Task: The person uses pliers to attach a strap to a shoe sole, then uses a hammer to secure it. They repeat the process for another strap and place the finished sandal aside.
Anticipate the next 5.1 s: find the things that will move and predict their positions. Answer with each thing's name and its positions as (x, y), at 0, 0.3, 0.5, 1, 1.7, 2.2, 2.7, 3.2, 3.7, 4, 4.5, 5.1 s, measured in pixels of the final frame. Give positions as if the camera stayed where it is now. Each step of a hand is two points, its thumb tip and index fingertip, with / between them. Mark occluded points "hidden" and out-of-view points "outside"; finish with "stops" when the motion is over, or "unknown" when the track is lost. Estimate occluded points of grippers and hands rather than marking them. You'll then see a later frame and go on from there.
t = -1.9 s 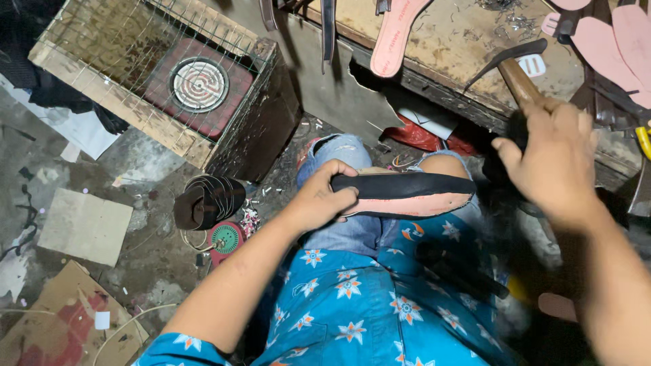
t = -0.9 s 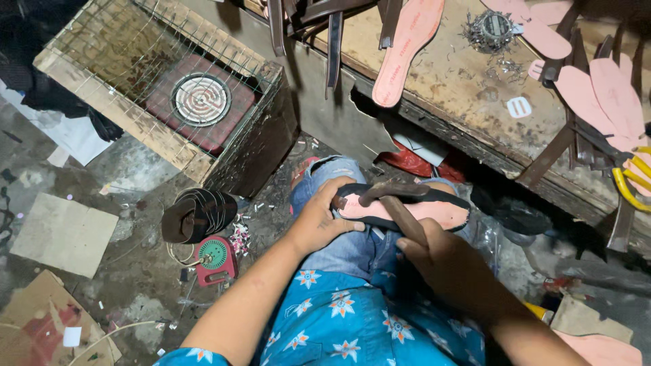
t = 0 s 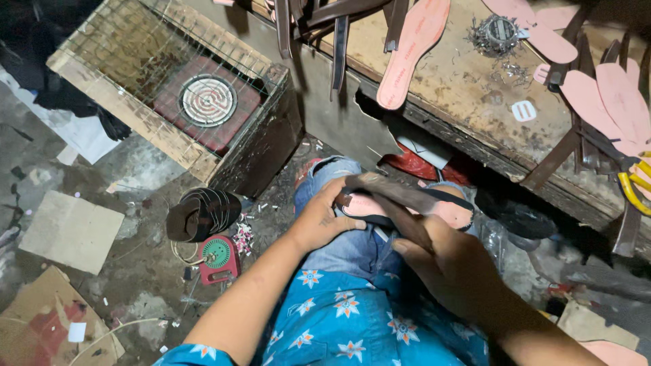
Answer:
black shoe with pink sole on a wooden last: (405, 207) (411, 209) (403, 207) (368, 210) (354, 226) (406, 227) (414, 227) (420, 223) (422, 220) (426, 218) (425, 217) (425, 242)
cobbler's hammer with wooden handle: (400, 215) (391, 209) (440, 215) (490, 135) stops
metal pincer pliers: (449, 299) (449, 299) (449, 299) (449, 299) (443, 290) (487, 239) (488, 231) (484, 223) (487, 220) (475, 223) (469, 225) (455, 258)
left hand: (363, 229)/(359, 182) (363, 226)/(361, 181) (363, 227)/(360, 184) (345, 201)/(348, 159) (368, 213)/(352, 150) (431, 225)/(448, 184) (440, 220)/(447, 183) (441, 222)/(452, 190) (441, 219)/(448, 194) (440, 222)/(447, 196) (439, 226)/(451, 207) (425, 255)/(440, 229)
right hand: (400, 250)/(408, 239) (395, 244)/(411, 234) (413, 233)/(412, 228) (483, 165)/(505, 142) (435, 293)/(449, 264) (469, 253)/(466, 230) (458, 239)/(461, 237) (463, 240)/(465, 237) (458, 238)/(461, 234) (458, 242)/(461, 243) (452, 244)/(455, 239) (444, 264)/(448, 266)

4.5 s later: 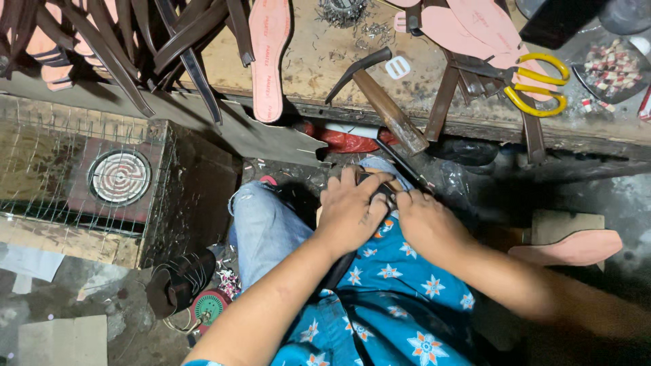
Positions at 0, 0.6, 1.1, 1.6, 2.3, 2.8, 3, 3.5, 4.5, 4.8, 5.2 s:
black shoe with pink sole on a wooden last: (366, 201) (363, 234) (353, 254) (336, 257) (334, 251) (324, 249) (332, 256) (315, 256) (308, 210) stops
cobbler's hammer with wooden handle: (382, 103) (382, 103) (382, 103) (382, 103) (382, 103) (382, 103) (382, 103) (382, 103) (416, 142) (434, 201) (409, 208)
metal pincer pliers: (395, 199) (385, 242) (377, 259) (368, 260) (353, 264) (353, 248) (355, 268) (366, 264) (419, 294) stops
left hand: (381, 204)/(386, 180) (368, 247)/(371, 215) (358, 267)/(362, 236) (344, 267)/(340, 235) (338, 262)/(342, 233) (334, 258)/(327, 221) (336, 268)/(335, 231) (319, 236)/(304, 205) (352, 228)/(340, 170) (352, 229)/(354, 175) (349, 224)/(349, 174)
right hand: (407, 211)/(408, 205) (399, 239)/(405, 238) (393, 270)/(398, 255) (383, 277)/(380, 254) (379, 266)/(378, 255) (375, 268)/(374, 238) (375, 281)/(365, 257) (374, 284)/(366, 251) (419, 176)/(420, 158) (434, 217)/(426, 220) (415, 223)/(425, 215)

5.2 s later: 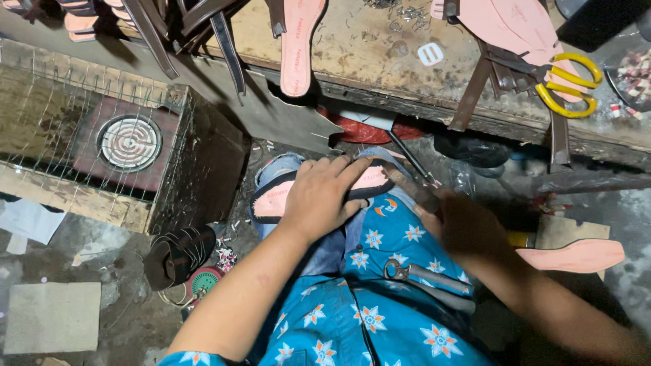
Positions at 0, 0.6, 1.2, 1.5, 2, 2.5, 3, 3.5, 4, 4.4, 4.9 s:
black shoe with pink sole on a wooden last: (325, 190) (325, 191) (326, 193) (326, 194) (324, 193) (329, 194) (326, 190) (326, 186) (330, 177) (315, 192) (296, 204)
cobbler's hammer with wooden handle: (423, 198) (432, 178) (415, 202) (408, 198) (406, 185) (589, 218) (421, 197) (464, 207) (503, 202) (404, 229) (411, 244)
left hand: (363, 209)/(368, 158) (367, 210)/(367, 165) (368, 210)/(362, 179) (368, 208)/(355, 170) (370, 214)/(356, 161) (370, 210)/(362, 173) (368, 205)/(360, 172) (369, 201)/(357, 166) (364, 195)/(345, 147) (337, 215)/(303, 166) (323, 222)/(280, 180)
right hand: (425, 215)/(435, 208) (439, 210)/(447, 206) (421, 215)/(434, 208) (418, 216)/(426, 200) (413, 214)/(419, 208) (457, 216)/(458, 213) (426, 222)/(446, 216) (432, 234)/(442, 219) (466, 221)/(469, 199) (432, 240)/(427, 202) (403, 239)/(386, 196)

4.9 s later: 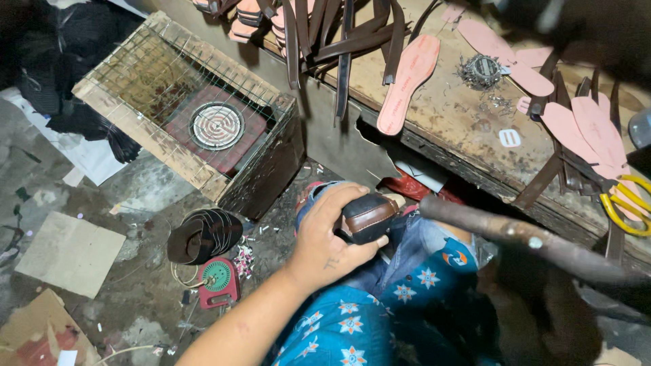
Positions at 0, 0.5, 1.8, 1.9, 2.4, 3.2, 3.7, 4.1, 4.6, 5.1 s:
black shoe with pink sole on a wooden last: (366, 218) (344, 251) (331, 237) (331, 237) (342, 242) (366, 211) (416, 211) (394, 223) (393, 228) (393, 230)
cobbler's hammer with wooden handle: (524, 254) (426, 234) (403, 230) (471, 238) (458, 222) (494, 250) (521, 228) (586, 300) (481, 265) (484, 272)
left hand: (382, 241)/(362, 192) (326, 209)/(360, 188) (324, 160)/(327, 173) (325, 161)/(327, 173) (345, 223)/(361, 198) (387, 248)/(367, 187) (412, 248)/(407, 186) (411, 251)/(423, 203) (409, 250)/(426, 209) (411, 254)/(421, 212)
right hand: (457, 279)/(453, 236) (429, 268)/(427, 221) (390, 264)/(397, 234) (441, 260)/(452, 227) (446, 247)/(442, 229) (483, 262)/(493, 232) (515, 259)/(524, 225) (551, 298)/(564, 277) (472, 275)/(484, 284) (471, 288)/(489, 289)

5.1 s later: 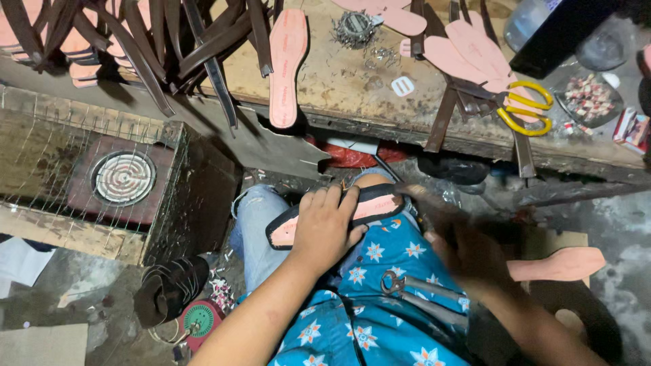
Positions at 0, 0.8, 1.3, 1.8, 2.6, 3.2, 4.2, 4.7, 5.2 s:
black shoe with pink sole on a wooden last: (336, 216) (341, 223) (357, 219) (339, 206) (337, 213) (307, 247) (267, 221) (268, 215) (324, 211)
cobbler's hammer with wooden handle: (437, 216) (434, 217) (362, 225) (342, 225) (409, 178) (377, 179) (347, 208) (339, 211) (388, 171)
left hand: (362, 231)/(355, 188) (366, 243)/(361, 200) (332, 257)/(319, 220) (315, 246)/(299, 206) (311, 254)/(291, 220) (254, 285)/(261, 262) (287, 260)/(280, 227) (283, 240)/(287, 222) (324, 257)/(306, 233)
right hand: (430, 236)/(448, 228) (436, 241)/(442, 207) (361, 251)/(354, 215) (352, 248)/(342, 224) (394, 201)/(396, 189) (365, 209)/(357, 184) (344, 226)/(345, 224) (329, 234)/(331, 223) (377, 196)/(382, 173)

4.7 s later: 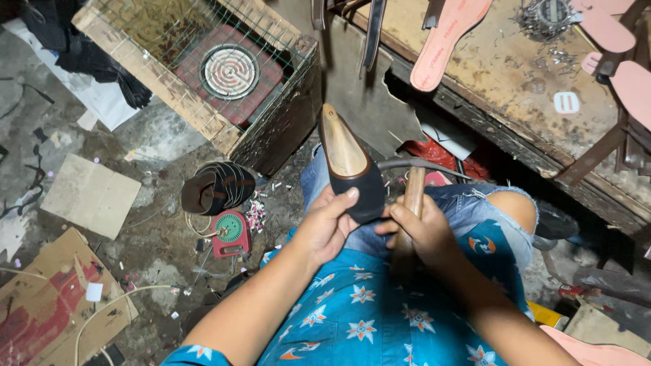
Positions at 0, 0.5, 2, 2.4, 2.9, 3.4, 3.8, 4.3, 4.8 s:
black shoe with pink sole on a wooden last: (351, 165) (402, 188) (409, 179) (410, 175) (409, 178) (411, 188) (407, 188) (411, 189) (410, 182)
cobbler's hammer with wooden handle: (414, 195) (479, 181) (474, 227) (461, 228) (473, 219) (469, 179) (466, 176) (469, 201) (485, 218)
left hand: (355, 195)/(363, 181) (388, 229)/(385, 199) (397, 195)/(402, 162) (402, 189)/(396, 165) (404, 196)/(390, 168) (403, 206)/(404, 167) (405, 213)/(403, 172) (403, 210)/(400, 176) (404, 197)/(392, 174)
right hand: (395, 211)/(398, 202) (455, 199)/(470, 181) (463, 243)/(467, 238) (450, 240)/(459, 243) (461, 233)/(465, 228) (459, 196)/(467, 201) (466, 203)/(473, 171) (468, 224)/(481, 197) (484, 241)/(492, 219)

